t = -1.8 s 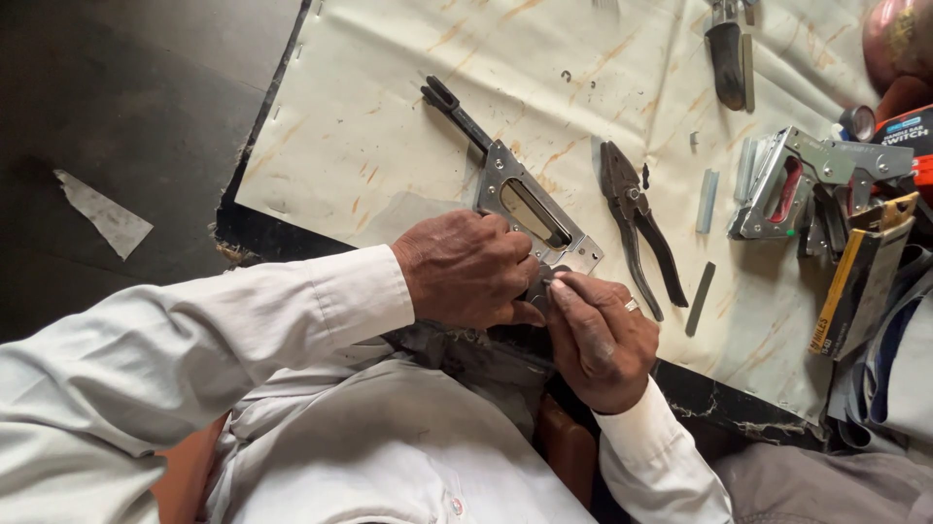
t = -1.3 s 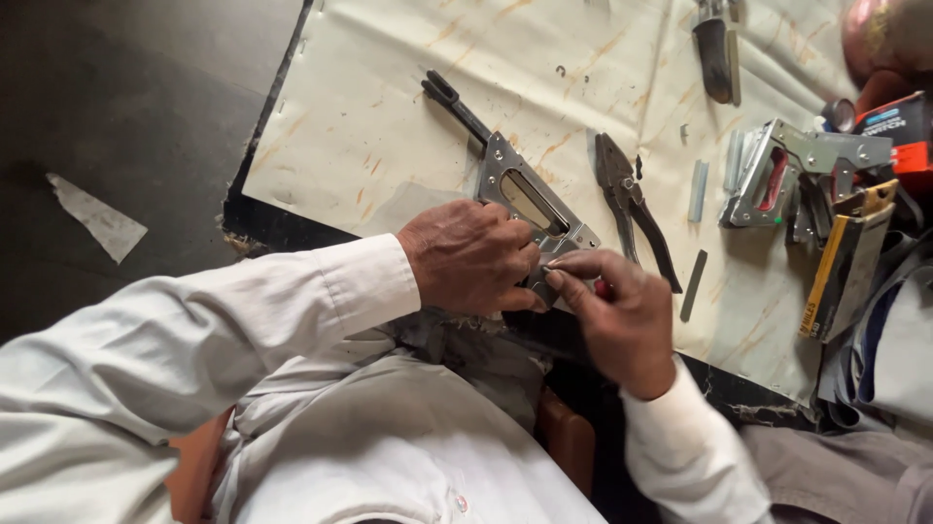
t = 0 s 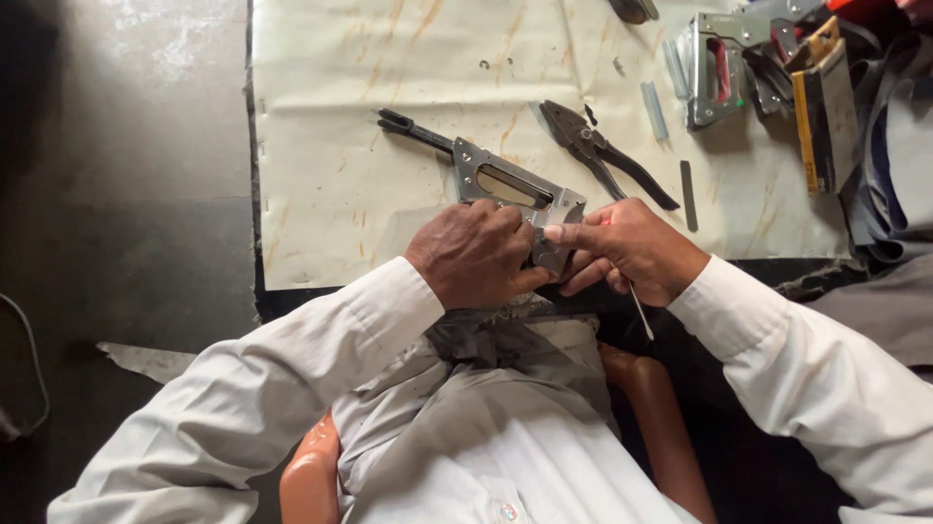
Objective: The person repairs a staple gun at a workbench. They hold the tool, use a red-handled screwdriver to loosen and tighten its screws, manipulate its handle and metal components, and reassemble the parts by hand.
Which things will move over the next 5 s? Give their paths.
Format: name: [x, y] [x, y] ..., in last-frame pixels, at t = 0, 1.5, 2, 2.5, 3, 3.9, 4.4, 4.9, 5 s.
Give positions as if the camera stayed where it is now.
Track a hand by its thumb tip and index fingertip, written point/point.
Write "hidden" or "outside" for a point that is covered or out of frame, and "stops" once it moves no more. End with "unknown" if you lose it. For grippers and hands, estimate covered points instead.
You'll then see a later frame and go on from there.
silver staple gun with black handle: [507, 189] [508, 196] [510, 201] [510, 201] [519, 196] [512, 208] stops
red-handled screwdriver: [627, 279] [621, 293] [623, 300] [624, 302] [631, 298] [630, 308] [592, 278] [651, 187] [685, 191]
left hand: [543, 284]/[511, 247] [542, 296]/[503, 254] [544, 300]/[500, 252] [543, 301]/[505, 254] [544, 298]/[503, 259] [545, 307]/[502, 262] [540, 305]/[503, 258] [553, 304]/[505, 254] [552, 304]/[502, 254]
right hand: [556, 232]/[559, 254] [549, 246]/[556, 267] [555, 243]/[560, 271] [551, 248]/[555, 271] [557, 251]/[563, 271] [548, 261]/[550, 280] [562, 258]/[566, 255] [646, 196]/[630, 180] [685, 177]/[680, 170]

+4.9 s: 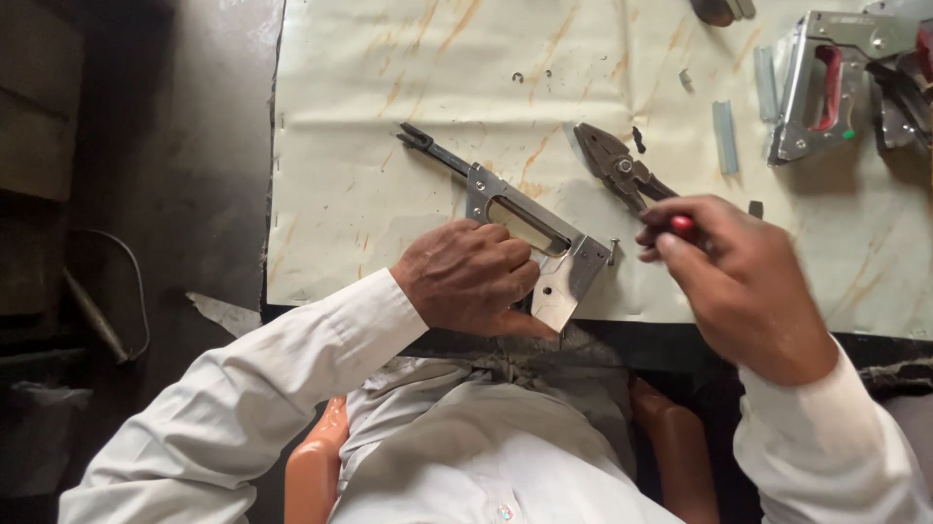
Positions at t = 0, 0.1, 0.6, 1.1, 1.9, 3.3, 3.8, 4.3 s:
silver staple gun with black handle: [528, 227] [527, 226] [527, 224] [525, 223] [525, 218] [518, 197] [512, 194] [519, 180]
red-handled screwdriver: [676, 229] [693, 248] [613, 288] [604, 307] [609, 268] [597, 292] [581, 278] [630, 224]
left hand: [544, 341]/[503, 278] [545, 340]/[502, 277] [545, 340]/[507, 274] [547, 335]/[504, 275] [532, 326]/[503, 271] [400, 203]/[441, 215] [377, 187]/[432, 237] [375, 185]/[434, 241]
right hand: [666, 240]/[655, 215] [693, 231]/[694, 220] [615, 292]/[632, 273] [589, 313]/[617, 295] [580, 261]/[594, 233] [598, 231]/[582, 192] [596, 194]/[582, 188] [614, 163]/[587, 178]

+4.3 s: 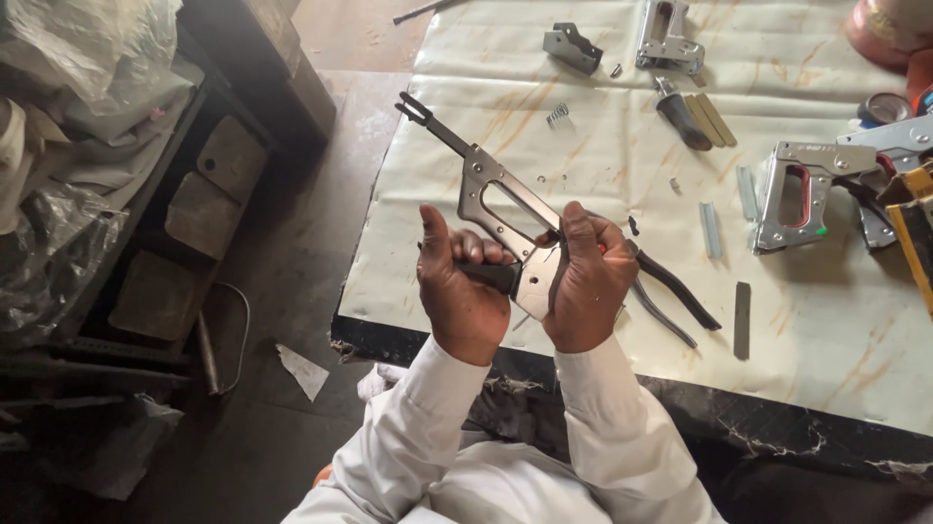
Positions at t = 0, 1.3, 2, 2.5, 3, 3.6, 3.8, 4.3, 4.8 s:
silver staple gun with black handle: [512, 218] [536, 223] [534, 226] [535, 224] [532, 225] [527, 227] [530, 227] [531, 232] [516, 227]
red-handled screwdriver: [596, 256] [629, 260] [628, 261] [623, 255] [621, 255] [616, 262] [615, 266] [573, 300] [568, 334]
left hand: [418, 214]/[453, 256] [440, 212]/[461, 271] [440, 216]/[464, 273] [440, 232]/[466, 290] [437, 239]/[462, 295] [474, 248]/[473, 247] [443, 231]/[473, 239] [440, 211]/[469, 231] [444, 197]/[463, 226]
right hand: [578, 209]/[566, 224] [621, 218]/[605, 228] [619, 216]/[603, 233] [607, 210]/[596, 229] [605, 210]/[592, 228] [605, 217]/[586, 231] [607, 222]/[591, 240] [596, 226]/[572, 252] [556, 223]/[557, 239]

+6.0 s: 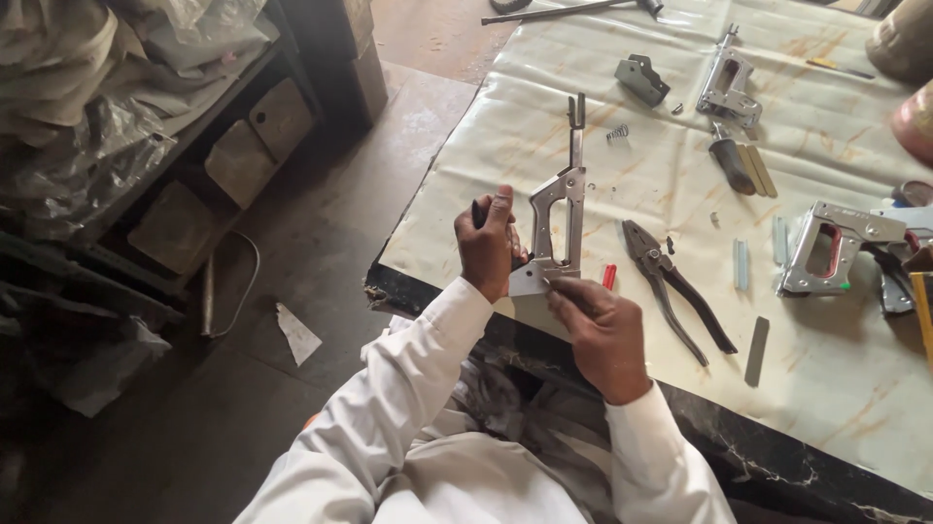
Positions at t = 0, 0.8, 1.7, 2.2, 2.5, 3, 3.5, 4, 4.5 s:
silver staple gun with black handle: [555, 230] [555, 227] [554, 228] [559, 236] [555, 229] [551, 234] [561, 233] [568, 245] [573, 260]
small metal pivot pin: [548, 282] [525, 273] hidden hidden hidden hidden hidden hidden hidden
left hand: [504, 186]/[506, 220] [508, 186]/[512, 221] [510, 192]/[514, 226] [515, 198]/[517, 230] [509, 193]/[514, 222] [502, 190]/[505, 221] [510, 193]/[513, 225] [513, 205]/[516, 234] [511, 222]/[520, 242]
right hand: [555, 299]/[553, 281] [529, 286]/[529, 272] [530, 287]/[530, 280] [523, 286]/[578, 238] [528, 282]/[558, 244] [590, 250]/[569, 242] [531, 283]/[561, 253] [517, 291]/[572, 247] [527, 279]/[573, 251]

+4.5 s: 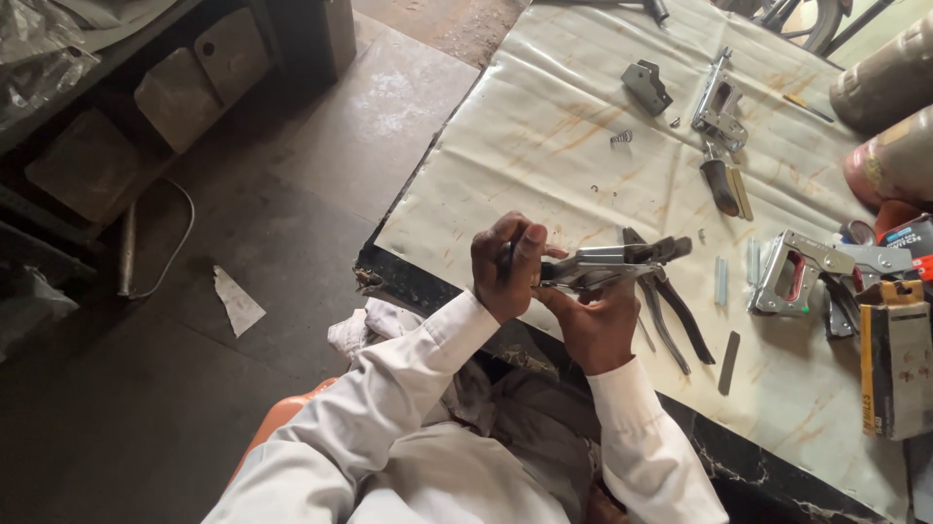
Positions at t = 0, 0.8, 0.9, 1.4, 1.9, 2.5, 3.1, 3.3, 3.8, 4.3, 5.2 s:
silver staple gun with black handle: [586, 271] [593, 268] [577, 267] [520, 275] [507, 275] [558, 257] [561, 266] [563, 264] [572, 264] [571, 281] [612, 255]
left hand: [535, 226]/[535, 246] [533, 222]/[538, 227] [546, 244]/[554, 242] [516, 238]/[545, 236] [518, 211]/[590, 246] [526, 217]/[589, 268] [591, 294]/[588, 287] [589, 296]/[584, 288] [606, 303]/[598, 273] [595, 291]/[592, 278] [562, 233]/[571, 242]
right hand: [534, 284]/[581, 261] [536, 285]/[586, 253] [543, 278]/[599, 255] [528, 317]/[562, 279] [594, 285]/[612, 256] [612, 255]/[605, 247] [697, 271]/[621, 255] [697, 275]/[624, 267] [685, 272]/[631, 273] [663, 256]/[605, 251] [611, 285]/[616, 270]

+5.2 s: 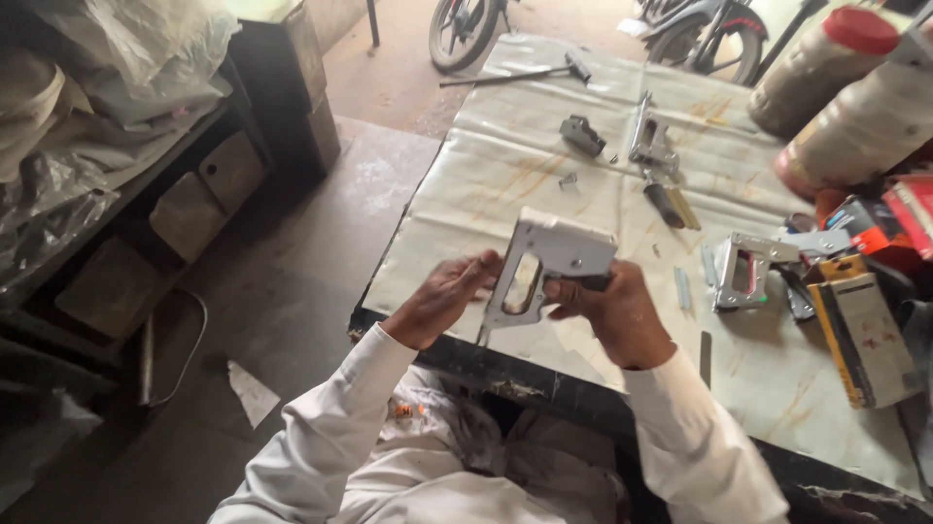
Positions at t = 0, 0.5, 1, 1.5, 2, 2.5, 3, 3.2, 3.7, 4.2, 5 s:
silver staple gun with black handle: [542, 266] [517, 261] [476, 239] [473, 238] [491, 237] [542, 246] [548, 247] [552, 248] [556, 253] [570, 263] [560, 259]
strip of staples: [682, 288] [682, 288] [682, 288] [687, 281] [638, 276] [561, 267] [556, 271] [557, 263] hidden hidden hidden
left hand: [491, 255]/[511, 263] [518, 273]/[526, 280] [487, 253]/[484, 248] [464, 224]/[484, 238] [505, 243]/[502, 238] [563, 289]/[559, 248] [572, 296]/[575, 255] [576, 303]/[575, 254] [580, 310]/[584, 264] [585, 314]/[589, 264] [569, 272]/[587, 281]
right hand: [546, 293]/[550, 280] [580, 267]/[570, 264] [705, 359]/[720, 364] [693, 300]/[705, 311] [723, 323]/[735, 328] [579, 291]/[596, 287] [566, 290]/[588, 291] [565, 277]/[588, 283] [552, 251]/[579, 253] [577, 247]/[575, 257] [599, 313]/[609, 282]

